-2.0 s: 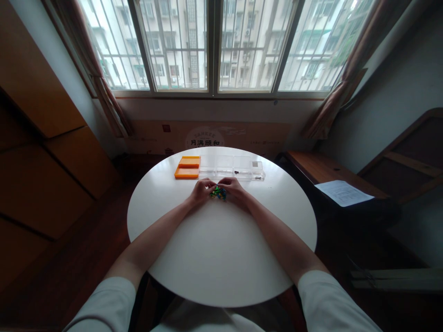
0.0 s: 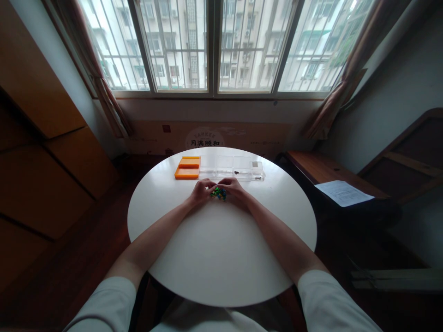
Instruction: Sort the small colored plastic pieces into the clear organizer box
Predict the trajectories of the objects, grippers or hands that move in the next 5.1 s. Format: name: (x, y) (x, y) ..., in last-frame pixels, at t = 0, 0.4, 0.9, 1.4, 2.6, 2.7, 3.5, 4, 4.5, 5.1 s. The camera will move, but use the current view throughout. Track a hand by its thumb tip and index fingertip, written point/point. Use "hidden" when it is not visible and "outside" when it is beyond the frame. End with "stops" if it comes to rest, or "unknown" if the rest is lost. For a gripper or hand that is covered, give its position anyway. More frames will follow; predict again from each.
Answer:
small dark plastic piece: (217, 184) (217, 184) (217, 184) (217, 184) (217, 184) (217, 184) (217, 185) (217, 183) (230, 173) (227, 170)
right hand: (218, 186)/(218, 186) (218, 186)/(218, 186) (218, 187)/(218, 186) (218, 187)/(218, 186) (218, 186)/(218, 186) (218, 186)/(218, 186) (218, 186)/(218, 186) (218, 186)/(218, 185) (230, 175)/(230, 175) (228, 171)/(226, 171)

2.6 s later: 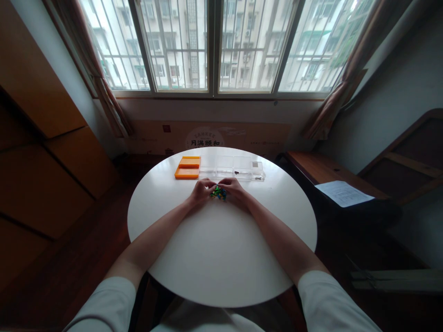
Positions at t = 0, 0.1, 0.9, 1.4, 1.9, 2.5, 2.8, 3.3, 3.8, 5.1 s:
small dark plastic piece: (217, 184) (217, 184) (217, 185) (217, 183) (231, 174) (227, 170) hidden hidden hidden hidden
right hand: (218, 186)/(218, 186) (218, 186)/(218, 186) (218, 186)/(218, 186) (218, 186)/(218, 185) (230, 175)/(230, 175) (228, 172)/(226, 171) (228, 180)/(224, 179) (228, 185)/(222, 184) stops

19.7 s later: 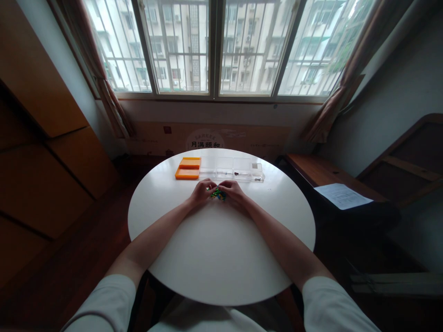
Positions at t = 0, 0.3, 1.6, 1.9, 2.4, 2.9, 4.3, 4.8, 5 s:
small dark plastic piece: (217, 185) (217, 185) (224, 181) (231, 174) (229, 171) hidden hidden hidden hidden
right hand: (218, 188)/(218, 188) (218, 187)/(218, 188) (225, 181)/(225, 181) (231, 173)/(231, 174) (229, 173)/(227, 171) (228, 185)/(224, 184) (226, 187)/(223, 188) (226, 183)/(223, 183) (222, 184)/(223, 183)

